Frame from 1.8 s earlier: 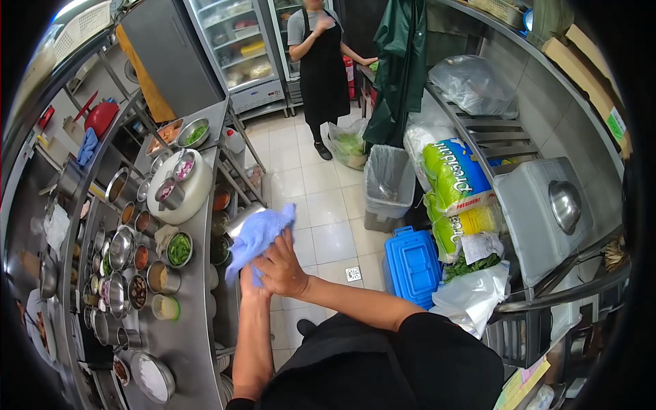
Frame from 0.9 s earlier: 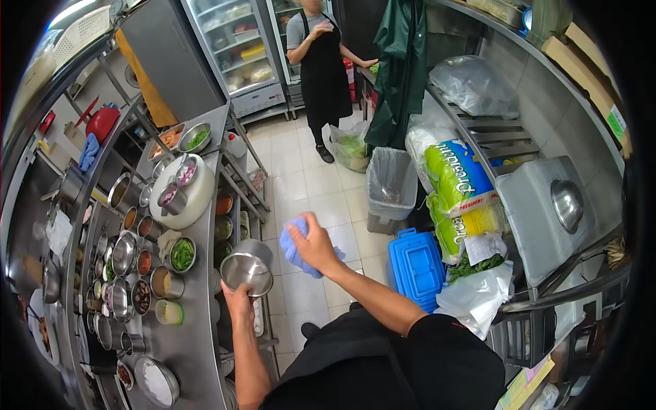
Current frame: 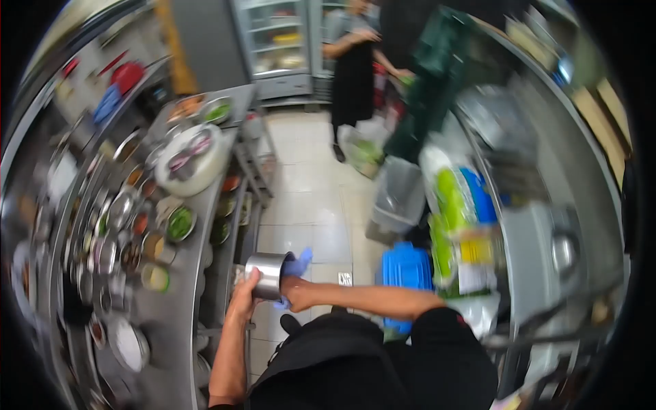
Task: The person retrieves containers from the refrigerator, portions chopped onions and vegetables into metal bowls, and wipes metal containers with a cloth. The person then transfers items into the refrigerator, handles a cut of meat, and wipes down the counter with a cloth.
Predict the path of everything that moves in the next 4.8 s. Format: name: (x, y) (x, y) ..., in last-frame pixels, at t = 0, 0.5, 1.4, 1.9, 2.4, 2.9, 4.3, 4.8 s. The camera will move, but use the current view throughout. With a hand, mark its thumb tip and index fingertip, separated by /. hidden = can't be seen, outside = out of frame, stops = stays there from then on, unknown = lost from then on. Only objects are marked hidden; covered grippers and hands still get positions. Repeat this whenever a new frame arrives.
straight-sided steel container: (268, 276) (208, 345) (140, 300) (155, 253) (173, 251) (157, 266) (151, 293) (154, 303)
blue cloth: (295, 269) (228, 312) (170, 315) stops
white wiping towel: hidden hidden (63, 189) (156, 265) hidden hidden (161, 272) (58, 195)
left hand: (258, 270)/(264, 267) (189, 345)/(198, 336) (125, 317)/(128, 297) (128, 268)/(139, 254) (159, 264)/(163, 248) (137, 270)/(147, 266) (139, 304)/(138, 299) (159, 307)/(155, 302)
right hand: (288, 300)/(273, 292) (225, 336)/(215, 338) (59, 207)/(58, 186) (143, 272)/(142, 261) (178, 276)/(156, 255) (170, 273)/(161, 271) (150, 269)/(152, 275) (56, 207)/(52, 191)

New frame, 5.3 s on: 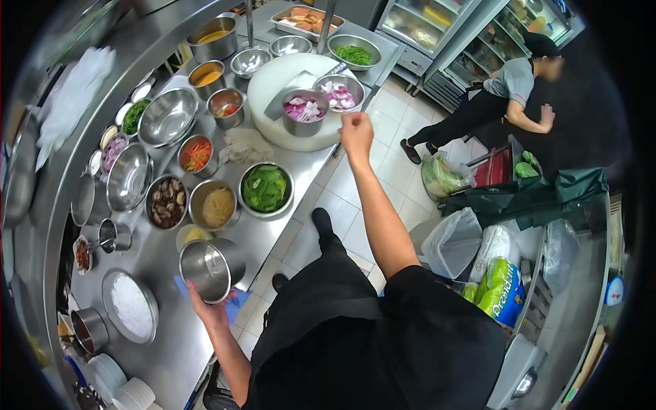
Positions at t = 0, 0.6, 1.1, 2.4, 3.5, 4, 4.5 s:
straight-sided steel container: (210, 270) (211, 153) (193, 178) (256, 236) (251, 234) stops
sliced green vegetables: (266, 190) (266, 190) (266, 190) (258, 181) (253, 234) stops
left hand: (185, 277)/(207, 267) (188, 163)/(199, 166) (171, 192)/(182, 193) (229, 236)/(235, 242) (225, 265)/(219, 245) (228, 250)/(224, 236) (232, 258)/(224, 249)
right hand: (343, 112)/(344, 115) (366, 96)/(369, 107) (311, 158)/(316, 161) (260, 176)/(251, 166) (252, 225)/(239, 226) (259, 190)/(252, 181) (265, 157)/(263, 145)

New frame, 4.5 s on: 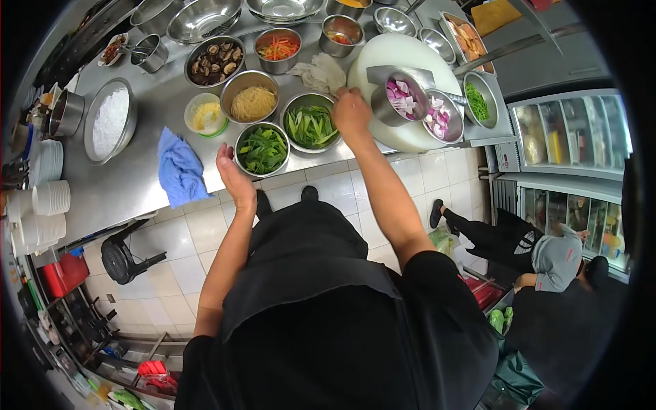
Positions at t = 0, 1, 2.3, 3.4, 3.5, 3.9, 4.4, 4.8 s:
left hand: (222, 156)/(224, 142) (232, 149)/(234, 137) (233, 142)/(243, 129) (221, 145)/(229, 136) (235, 150)/(234, 141) (249, 153)/(240, 142) (242, 160)/(235, 152) (226, 150)/(229, 151)
right hand: (333, 102)/(342, 91) (303, 122)/(305, 99) (264, 154)/(257, 152) (310, 110)/(312, 109) (311, 116)/(315, 112) (279, 133)/(277, 126) (295, 190)/(297, 179) (359, 296)/(365, 275)

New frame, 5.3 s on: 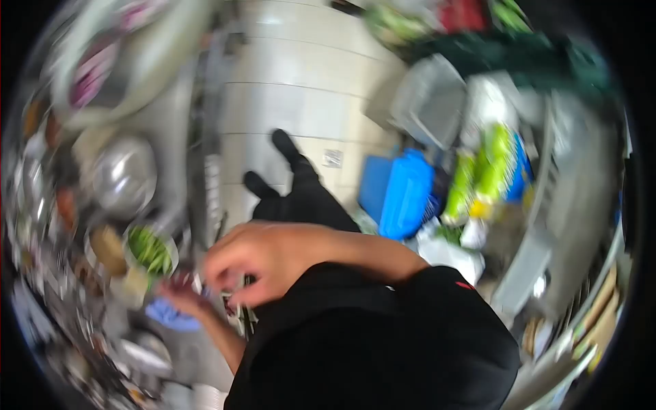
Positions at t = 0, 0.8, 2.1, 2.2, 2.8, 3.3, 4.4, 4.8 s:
straight-sided steel container: (151, 250) (151, 250) (150, 248) (150, 247) (149, 244) (145, 238) stops
shallow steel bowl: (124, 176) (124, 176) (124, 176) (124, 176) (124, 176) (124, 176) (124, 176) (157, 151)
left hand: (162, 286)/(166, 273) (184, 302)/(183, 292) (157, 266)/(160, 272) (157, 265)/(161, 270) (153, 264)/(159, 265) (195, 261)/(198, 251) (164, 270)/(171, 266) (162, 249)/(165, 254)
right hand: (239, 292)/(226, 285) (135, 257)/(133, 254) (138, 248)/(134, 243) (137, 250)/(131, 245) (129, 244)/(128, 239) (336, 130)/(338, 134) (196, 135)/(192, 126) (173, 120)/(168, 116)

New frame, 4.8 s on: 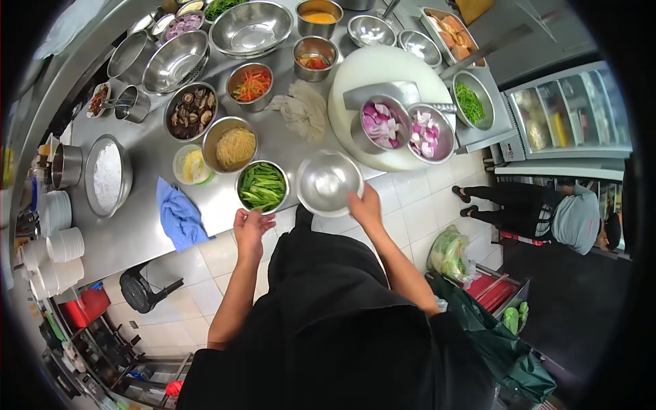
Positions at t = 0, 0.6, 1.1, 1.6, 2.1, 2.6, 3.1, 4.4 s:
straight-sided steel container: (262, 187) (262, 187) (262, 187) (262, 187) (287, 134) (308, 99) (274, 77) (248, 94)
shallow steel bowl: (329, 183) (410, 179) (384, 25) (368, 31) stops
sliced green vegetables: (262, 187) (262, 187) (262, 187) (262, 187) (288, 135) (308, 101) (273, 78) (248, 94)
steel container of red and orange strips: (250, 85) (250, 85) (250, 85) (250, 85) (253, 82) (250, 96) (276, 143) (281, 128)
beige rag: (302, 110) (302, 110) (302, 110) (302, 110) (302, 110) (302, 110) (302, 110) (309, 122)
left hand: (258, 207)/(252, 209) (277, 166)/(274, 165) (321, 193)/(313, 184) (252, 116)/(250, 106) (252, 84)/(255, 78) (268, 113)/(268, 100) (276, 167)/(283, 157) (331, 141)/(327, 131)
right hand: (352, 189)/(351, 181) (442, 182)/(438, 171) (399, 27)/(403, 45) (300, 79)/(302, 71) (310, 127)/(315, 123) (336, 97)/(345, 97) (293, 74)/(298, 76) (324, 48)/(327, 47)

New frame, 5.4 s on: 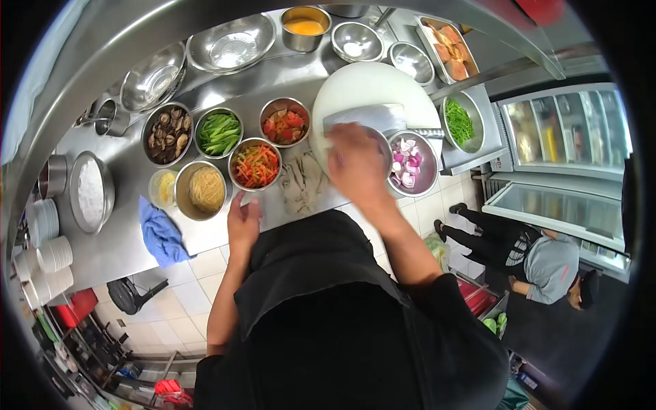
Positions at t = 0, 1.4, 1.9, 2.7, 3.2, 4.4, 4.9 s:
shallow steel bowl of chopped onion: (410, 163) (258, 93) (234, 104) (234, 104) (234, 104) hidden hidden
deep steel container of chopped onion: (375, 152) (375, 152) (375, 152) (413, 209) (492, 241) (544, 130) (557, 118)
left hand: (250, 194)/(249, 191) (237, 138)/(238, 121) (261, 196)/(255, 185) (331, 222)/(332, 223) (469, 213)/(459, 214) (539, 124)/(533, 121) (548, 113)/(544, 114)
right hand: (335, 147)/(331, 132) (282, 71)/(289, 67) (364, 101)/(371, 91) (393, 237)/(403, 231) (475, 259)/(483, 256) (550, 149)/(551, 145) (542, 143)/(544, 139)

